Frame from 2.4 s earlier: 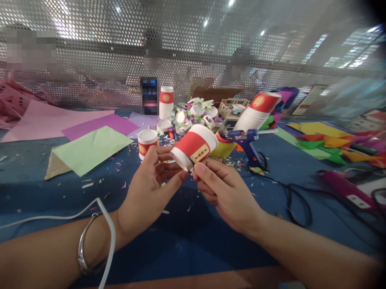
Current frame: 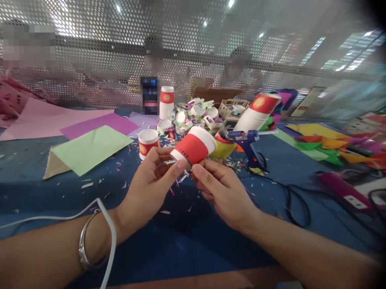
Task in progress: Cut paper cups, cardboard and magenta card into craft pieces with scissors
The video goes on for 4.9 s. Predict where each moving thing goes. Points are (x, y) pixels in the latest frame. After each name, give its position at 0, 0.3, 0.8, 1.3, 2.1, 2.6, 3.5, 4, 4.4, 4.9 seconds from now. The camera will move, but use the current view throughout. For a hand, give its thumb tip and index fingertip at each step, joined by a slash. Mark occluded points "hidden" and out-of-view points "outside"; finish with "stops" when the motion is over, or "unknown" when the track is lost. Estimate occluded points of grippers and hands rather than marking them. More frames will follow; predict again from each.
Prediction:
left hand: (184, 161)/(179, 155) (187, 166)/(177, 157) (185, 161)/(178, 153) (188, 166)/(180, 158) (186, 166)/(178, 160) (185, 169)/(177, 158) (186, 169)/(175, 155) (188, 171)/(176, 157) (188, 169)/(177, 157) (185, 164)/(176, 156)

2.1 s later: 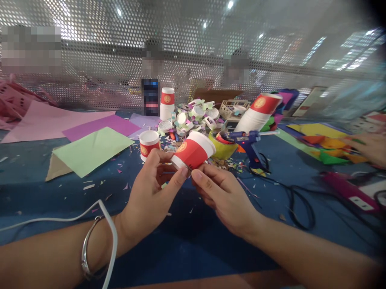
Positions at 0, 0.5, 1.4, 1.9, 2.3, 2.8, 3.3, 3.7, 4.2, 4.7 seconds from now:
left hand: (188, 168)/(179, 161) (186, 170)/(178, 160) (188, 171)/(176, 156) (190, 172)/(177, 158) (190, 170)/(178, 158) (187, 165)/(177, 157) (188, 164)/(174, 156) (187, 168)/(173, 154) (191, 172)/(175, 161) (187, 163)/(178, 162)

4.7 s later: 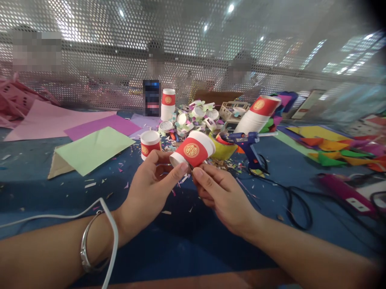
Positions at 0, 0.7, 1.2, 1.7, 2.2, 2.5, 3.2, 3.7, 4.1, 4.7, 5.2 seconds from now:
red and white paper cup: (192, 151) (194, 152) (197, 151) (197, 151) (200, 149) (199, 146) (198, 147) (197, 147) (197, 148) (197, 149) (200, 148)
left hand: (187, 163)/(178, 161) (190, 167)/(179, 162) (190, 174)/(181, 158) (190, 174)/(181, 158) (192, 173)/(182, 154) (187, 163)/(178, 155) (189, 167)/(174, 159) (189, 169)/(174, 162) (190, 171)/(176, 163) (190, 172)/(175, 164) (191, 174)/(183, 160)
right hand: (193, 168)/(199, 185) (195, 170)/(202, 189) (198, 172)/(203, 191) (198, 171)/(203, 190) (200, 170)/(205, 190) (198, 169)/(206, 187) (196, 169)/(203, 189) (196, 169)/(202, 188) (195, 170)/(198, 189) (195, 171)/(201, 189) (203, 162)/(204, 177)

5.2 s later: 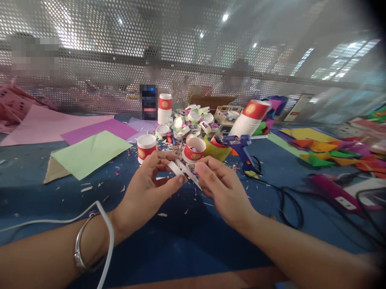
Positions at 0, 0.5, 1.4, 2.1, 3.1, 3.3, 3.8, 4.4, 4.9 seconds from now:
red and white paper cup: (147, 149) (150, 153) (147, 142) (182, 152) (179, 144) (177, 144) (174, 146) (174, 148) (177, 150)
small scissors: (190, 170) (191, 171) (190, 169) (191, 169) (183, 169) (182, 169) (181, 170) (181, 170) (182, 173)
white paper cup base: (177, 169) (182, 187) stops
left hand: (185, 175)/(178, 162) (163, 166)/(164, 160) (154, 142)/(144, 133) (176, 158)/(179, 163) (175, 160)/(169, 139) (174, 161)/(169, 141) (174, 161)/(160, 148) (172, 163)/(160, 149) (173, 164)/(163, 149)
right hand: (196, 164)/(198, 179) (203, 156)/(201, 168) (196, 161)/(198, 172) (194, 161)/(192, 167) (187, 167)/(191, 182) (186, 168)/(191, 182) (185, 168)/(188, 182) stops

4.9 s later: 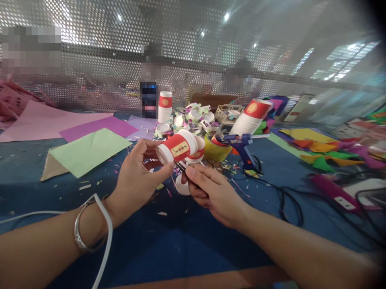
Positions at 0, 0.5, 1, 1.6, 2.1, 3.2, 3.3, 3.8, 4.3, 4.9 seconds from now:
red and white paper cup: (178, 148) (178, 148) (179, 147) (184, 153) (186, 153) (190, 150) stops
left hand: (173, 162)/(164, 147) (173, 162)/(164, 147) (176, 161)/(161, 149) (180, 169)/(165, 155) (183, 172)/(169, 159) (183, 173)/(178, 161) (185, 172)/(174, 157) (182, 163)/(173, 156) (184, 169)/(175, 160) (184, 165)/(172, 151)
right hand: (186, 167)/(188, 183) (185, 167)/(187, 182) (186, 165)/(187, 181) (186, 165)/(189, 181) (190, 161)/(191, 182) (192, 165)/(194, 186) (193, 164)/(194, 185) (190, 166)/(191, 184) (191, 168)/(195, 188) (191, 165)/(195, 185)

